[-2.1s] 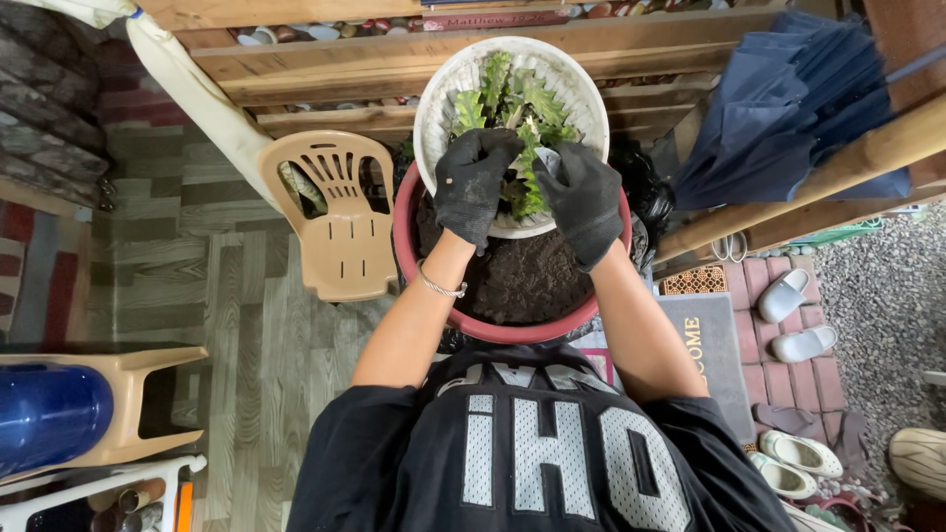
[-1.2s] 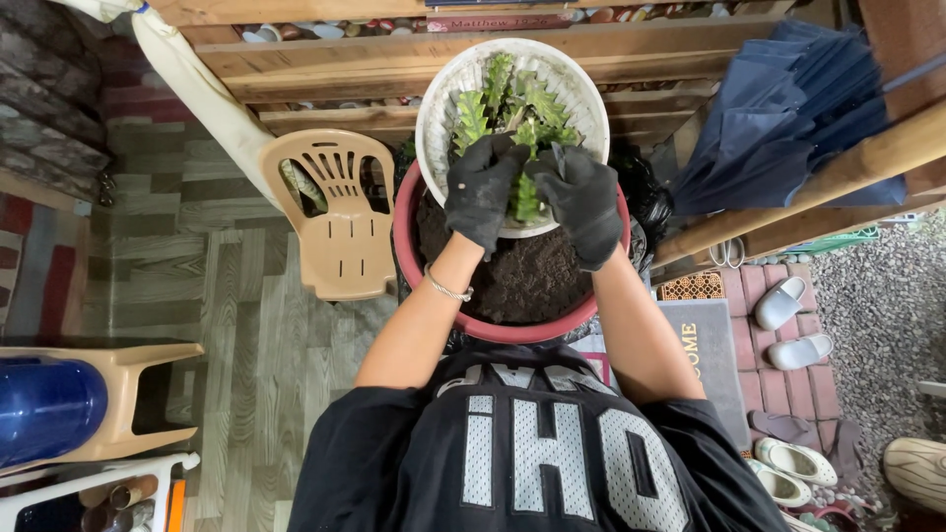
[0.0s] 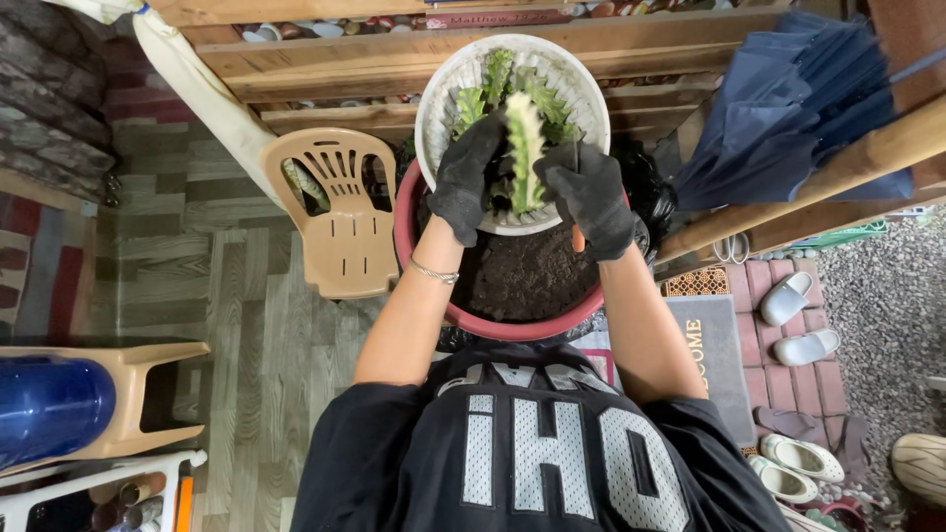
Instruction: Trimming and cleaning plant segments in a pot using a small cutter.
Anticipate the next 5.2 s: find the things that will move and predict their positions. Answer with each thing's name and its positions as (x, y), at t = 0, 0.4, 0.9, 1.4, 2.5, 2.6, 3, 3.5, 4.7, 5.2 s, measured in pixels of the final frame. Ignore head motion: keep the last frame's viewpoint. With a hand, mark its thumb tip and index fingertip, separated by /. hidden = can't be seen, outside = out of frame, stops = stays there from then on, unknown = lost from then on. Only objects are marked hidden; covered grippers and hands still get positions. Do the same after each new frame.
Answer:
orange-handled knife: (576, 192) (576, 172) (579, 183) (572, 192) (548, 171) (547, 171) (576, 172) (585, 181) (600, 169) (600, 171)
pale yellow-green cactus segment: (523, 145) (536, 121) (531, 121) (510, 116) (529, 117) (529, 117) (526, 115) (537, 131) (540, 137) (532, 130)
left hand: (490, 134)/(501, 117) (526, 165)/(519, 155) (523, 161)/(515, 153) (507, 155)/(510, 152) (519, 161)/(512, 150) (515, 159)/(510, 148) (516, 161)/(508, 152) (521, 167)/(514, 153) (517, 172)/(511, 164) (517, 168)/(517, 158)
right hand: (549, 170)/(544, 164) (548, 163)/(548, 153) (553, 161)/(554, 145) (541, 171)/(535, 168) (539, 185)/(546, 177) (537, 185)/(545, 175) (563, 146)/(557, 152) (558, 158)/(549, 151) (570, 142)/(565, 136) (584, 135)/(569, 132)

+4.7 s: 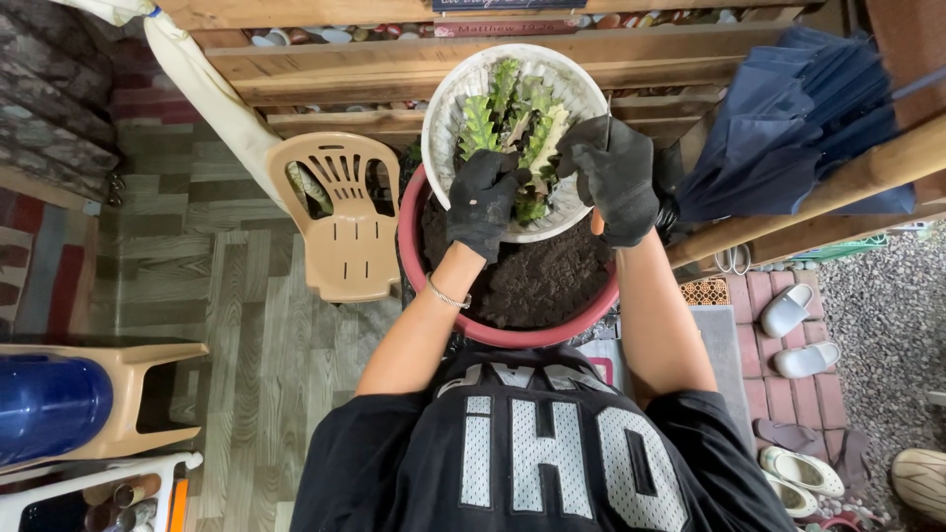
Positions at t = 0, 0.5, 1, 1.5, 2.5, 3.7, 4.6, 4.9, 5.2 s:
orange-handled knife: (603, 174) (603, 177) (592, 175) (569, 185) (578, 186) (561, 174) (571, 169) (580, 127) (589, 84)
pale yellow-green cactus segment: (544, 142) (536, 135) (559, 152) (547, 156) (552, 162) hidden hidden hidden hidden
long green cactus segment: hidden hidden hidden hidden hidden (529, 155) (541, 156) (567, 133) (554, 87)
left hand: (520, 177)/(515, 169) (520, 172)/(521, 162) (528, 148)/(531, 128) (532, 150)/(530, 142) (516, 136)/(537, 133) (506, 161)/(511, 151) (534, 119)/(535, 123) (506, 97)/(517, 113) (468, 99)/(473, 103)
right hand: (574, 148)/(568, 142) (588, 141)/(572, 138) (566, 177)/(568, 168) (553, 186)/(571, 162) (557, 189)/(578, 167) (533, 184)/(552, 152) (550, 186)/(564, 148) (593, 155)/(580, 150) (571, 98)/(568, 100)

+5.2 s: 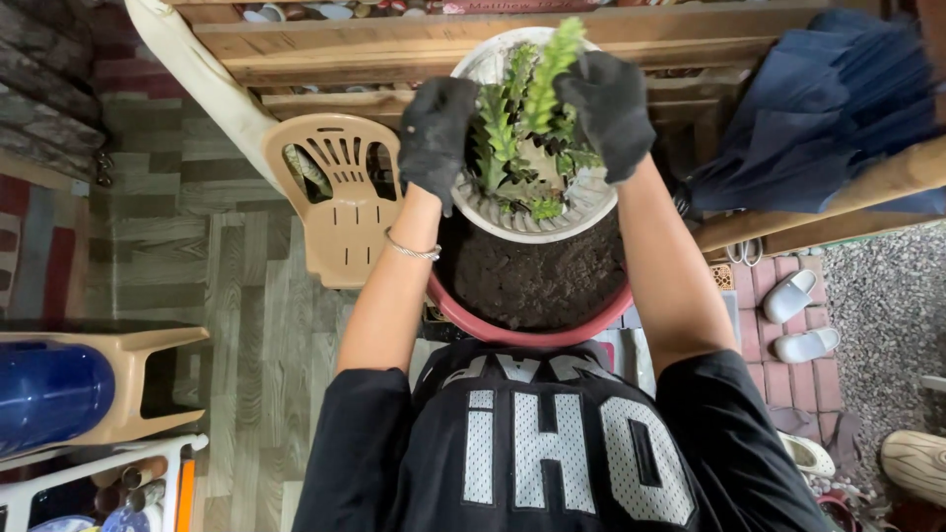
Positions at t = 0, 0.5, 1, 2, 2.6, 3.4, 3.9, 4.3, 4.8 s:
orange-handled knife: (585, 71) (587, 85) (661, 136) (592, 189) (589, 190) (575, 190) (579, 198) (580, 156) (621, 195)
long green cactus segment: (550, 74) (513, 93) (503, 90) (562, 140) (562, 144) (562, 151) (565, 159) (563, 129) hidden
left hand: (461, 85)/(466, 90) (502, 118)/(500, 113) (491, 109)/(488, 103) (531, 148)/(534, 136) (530, 150)/(534, 142) (535, 169)/(533, 157) (537, 169)/(536, 165) (526, 143)/(530, 134) (505, 182)/(509, 177)
right hand: (567, 86)/(564, 87) (558, 96)/(549, 82) (617, 115)/(630, 115) (587, 164)/(580, 186) (585, 170)/(580, 194) (568, 174)/(569, 189) (583, 162)/(567, 180) (571, 141)/(556, 138) (563, 190)/(552, 169)

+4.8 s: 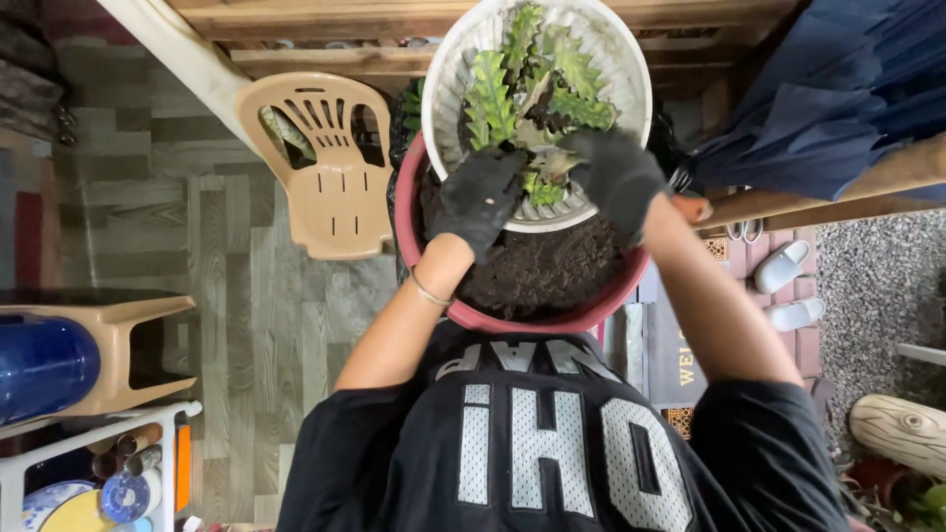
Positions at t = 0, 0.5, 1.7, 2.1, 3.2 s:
orange-handled knife: (636, 185) (642, 174) (552, 122) (541, 192) (547, 175)
branched green cactus segment: hidden hidden (494, 95) (510, 91) (535, 111)
left hand: (513, 170)/(518, 164) (473, 60)/(481, 58) (476, 110)/(468, 87) (491, 113)/(480, 88) (507, 138)/(508, 113)
right hand: (574, 177)/(562, 153) (592, 148)/(561, 114) (545, 140)/(536, 119) (543, 146)/(523, 107) (550, 132)/(549, 147)

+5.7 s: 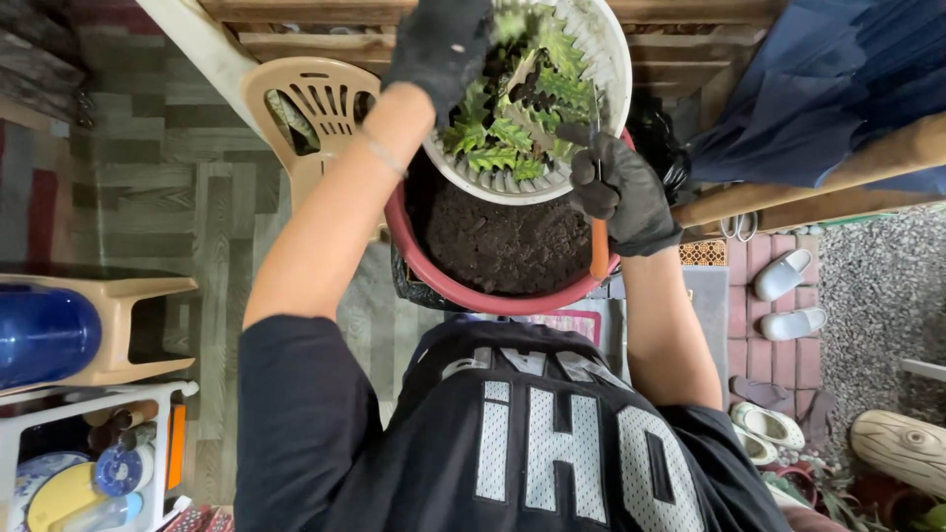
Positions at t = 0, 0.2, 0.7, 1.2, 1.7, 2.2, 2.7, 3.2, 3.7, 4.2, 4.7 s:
orange-handled knife: (599, 185) (578, 180) (557, 188) (560, 195) (556, 195) (543, 198) (583, 192) (613, 190) (590, 190) stops
short green cactus segment: (508, 24) (531, 98) (544, 110) (559, 116) (557, 126) (538, 135) hidden hidden hidden hidden hidden
broad light green cactus segment: hidden hidden hidden hidden hidden hidden hidden (500, 51) (552, 76) (575, 114) (585, 106)
left hand: (495, 35)/(490, 40) (513, 91)/(510, 81) (515, 135)/(511, 115) (525, 144)/(524, 125) (515, 156)/(517, 143) (501, 172)/(505, 159) (496, 103)/(502, 92) (490, 69)/(484, 79) (535, 118)/(532, 81) (544, 138)/(529, 115) (541, 132)/(532, 117)
right hand: (605, 136)/(561, 135) (589, 144)/(554, 151) (556, 167)/(545, 129) (563, 174)/(562, 131) (556, 151)/(553, 171) (538, 162)/(533, 183) (580, 140)/(540, 145) (620, 154)/(575, 136) (587, 170)/(567, 108) (591, 174)/(569, 130) (586, 161)/(579, 130)

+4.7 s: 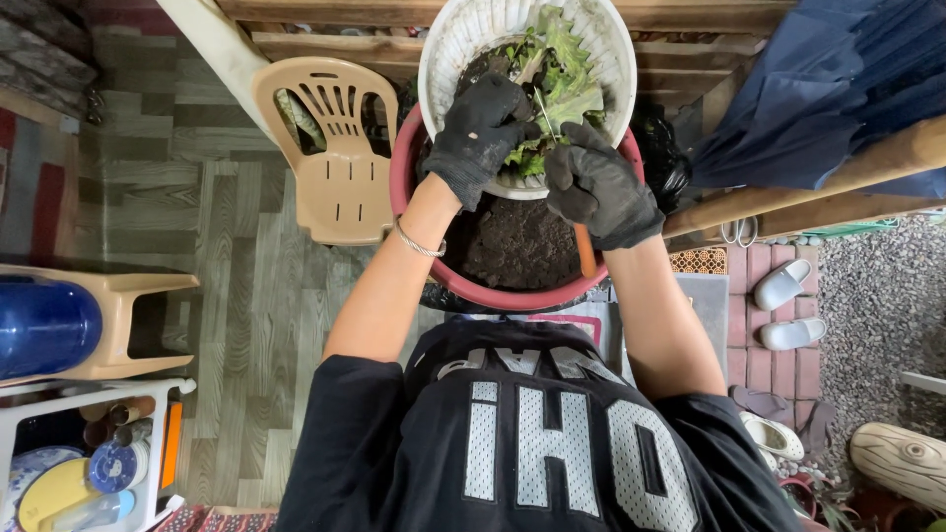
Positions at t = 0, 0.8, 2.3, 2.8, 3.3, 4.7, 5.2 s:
orange-handled knife: (569, 185) (558, 177) (555, 179) (566, 170) (619, 182) (572, 207) (570, 204)
broad light green cactus segment: (569, 100) (563, 99) (547, 116) (586, 90) hidden hidden hidden
left hand: (528, 127)/(519, 112) (524, 122)/(523, 112) (518, 142)/(508, 139) (531, 137)/(534, 123) (548, 35)/(555, 29) (526, 141)/(511, 141) (522, 135)/(522, 126)
right hand: (571, 154)/(565, 125) (555, 133)/(554, 152) (552, 150)/(549, 158) (558, 128)/(547, 133) (632, 136)/(591, 128) (569, 170)/(553, 146) (566, 183)/(561, 150)

